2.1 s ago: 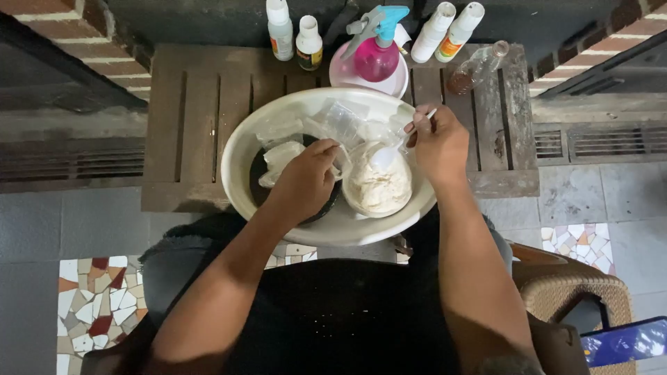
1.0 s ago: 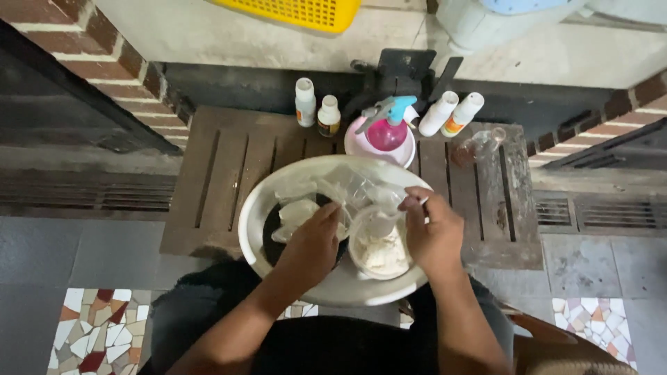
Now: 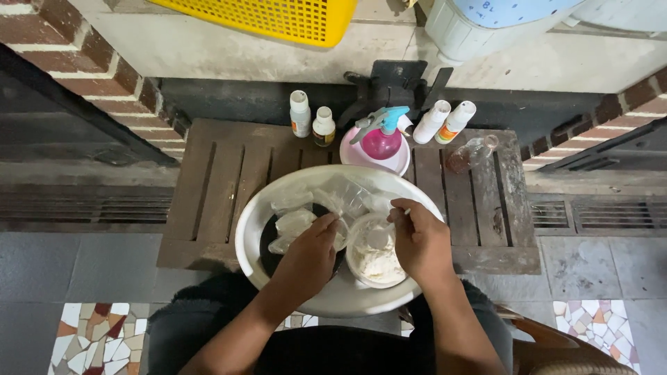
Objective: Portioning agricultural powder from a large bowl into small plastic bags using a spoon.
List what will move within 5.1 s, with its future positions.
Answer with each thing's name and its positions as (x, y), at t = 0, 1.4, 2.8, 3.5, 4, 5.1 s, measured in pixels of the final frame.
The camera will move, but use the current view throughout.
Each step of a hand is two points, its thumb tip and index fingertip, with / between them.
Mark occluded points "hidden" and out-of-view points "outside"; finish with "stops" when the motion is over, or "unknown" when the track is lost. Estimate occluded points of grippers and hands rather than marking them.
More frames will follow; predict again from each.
left hand: (332, 246)/(339, 224) (333, 245)/(339, 221) (329, 245)/(338, 223) (329, 245)/(336, 224) (326, 241)/(336, 222) (316, 245)/(322, 221)
right hand: (397, 212)/(394, 204) (394, 212)/(393, 205) (391, 215)/(390, 206) (390, 215)/(388, 206) (387, 214)/(387, 204) (398, 227)/(394, 215)

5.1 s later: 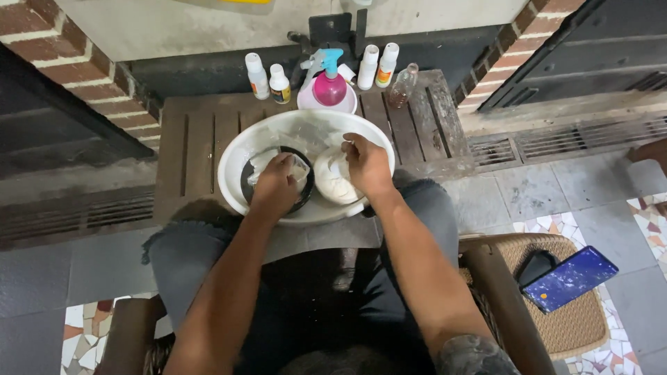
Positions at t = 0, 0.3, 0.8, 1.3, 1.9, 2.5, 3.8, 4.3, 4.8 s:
white plastic spoon: (341, 158) (341, 161) (343, 159) (344, 161) (345, 154) (342, 150) (346, 146) (349, 143) (351, 137)
left hand: (289, 176)/(291, 157) (293, 178)/(294, 158) (292, 176)/(295, 158) (293, 177)/(296, 156) (293, 173)/(295, 154) (295, 174)/(302, 158) (301, 170)/(305, 155) stops
right hand: (351, 146)/(347, 138) (352, 146)/(349, 138) (348, 143)/(350, 137) (348, 144)/(347, 141) (351, 136)/(350, 128) (350, 134)/(347, 127) (351, 128)/(351, 123) (354, 124)/(353, 120) (371, 111)/(366, 108)

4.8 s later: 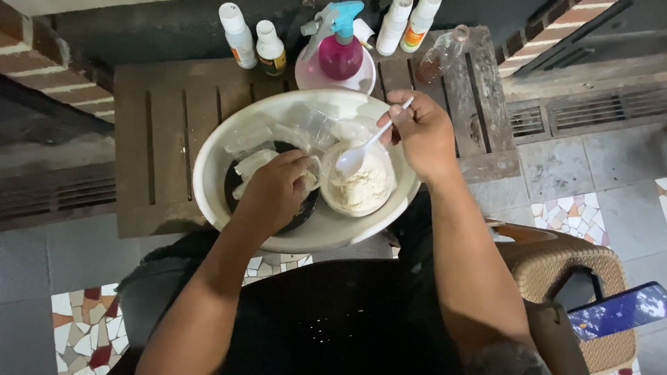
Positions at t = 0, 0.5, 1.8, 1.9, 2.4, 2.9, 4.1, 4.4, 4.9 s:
white plastic spoon: (369, 141) (317, 167) (358, 142) (359, 138) (363, 145) (367, 139) (367, 140) (367, 139) (353, 142)
right hand: (400, 107)/(392, 98) (322, 160)/(312, 155) (378, 119)/(372, 104) (379, 116)/(372, 101) (366, 123)/(361, 114) (377, 114)/(373, 107) (378, 115)/(378, 108) (378, 114)/(378, 108) (379, 112)/(374, 101)

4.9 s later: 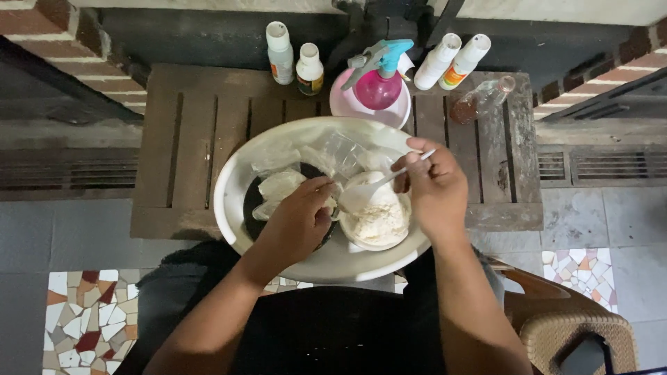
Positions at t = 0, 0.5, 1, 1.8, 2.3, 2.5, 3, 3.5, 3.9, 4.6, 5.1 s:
white plastic spoon: (382, 181) (393, 174) (383, 180) (384, 179) (382, 181) (358, 191) (387, 180) (370, 185) (392, 180) (401, 176) (391, 181)
right hand: (414, 156)/(411, 143) (416, 154)/(411, 146) (387, 162)/(384, 157) (402, 155)/(399, 147) (413, 154)/(407, 143) (377, 174)/(376, 159) (413, 162)/(405, 144) (380, 172)/(372, 161) (402, 157)/(398, 149) (421, 150)/(420, 142) (402, 156)/(404, 148)

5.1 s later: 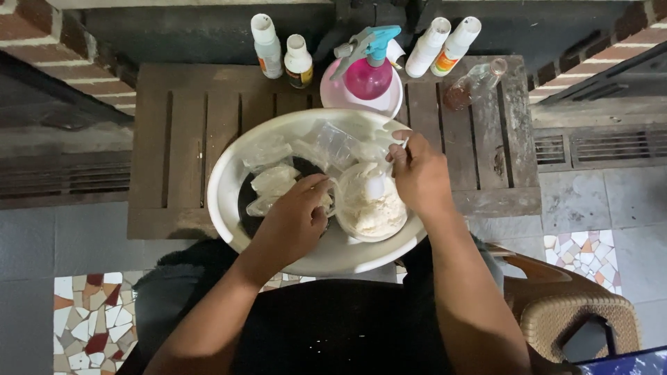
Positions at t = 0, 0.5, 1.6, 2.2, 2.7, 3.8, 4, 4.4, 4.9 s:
white plastic spoon: (385, 172) (395, 169) (362, 183) (364, 181) (374, 177) (384, 169) (385, 168) (395, 165) (356, 185)
right hand: (394, 146)/(396, 137) (416, 137)/(413, 130) (370, 166)/(361, 155) (371, 162)/(365, 151) (380, 158)/(375, 148) (391, 147)/(390, 142) (396, 143)/(395, 141) (431, 137)/(423, 126) (372, 180)/(359, 169)

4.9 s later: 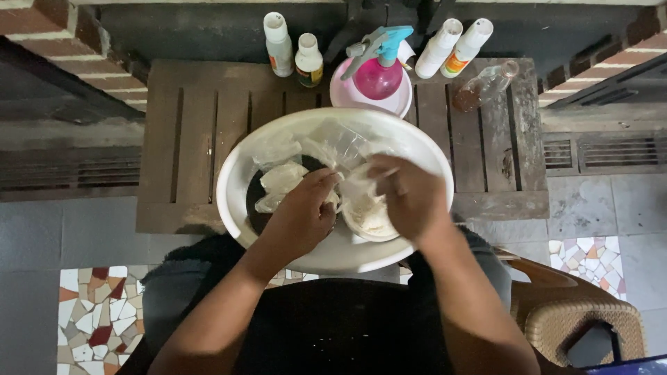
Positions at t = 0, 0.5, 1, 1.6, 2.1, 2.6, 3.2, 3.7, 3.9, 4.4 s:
white plastic spoon: (367, 183) (392, 170) (383, 175) (394, 170) (406, 164) (358, 180) (386, 172) (390, 170) (394, 164) (395, 167)
right hand: (383, 179)/(370, 167) (403, 150)/(398, 141) (393, 156)/(387, 146) (406, 143)/(404, 140) (433, 136)/(427, 132) (367, 174)/(362, 161) (393, 152)/(390, 145) (403, 149)/(399, 143) (407, 143)/(405, 139) (412, 143)/(410, 139)

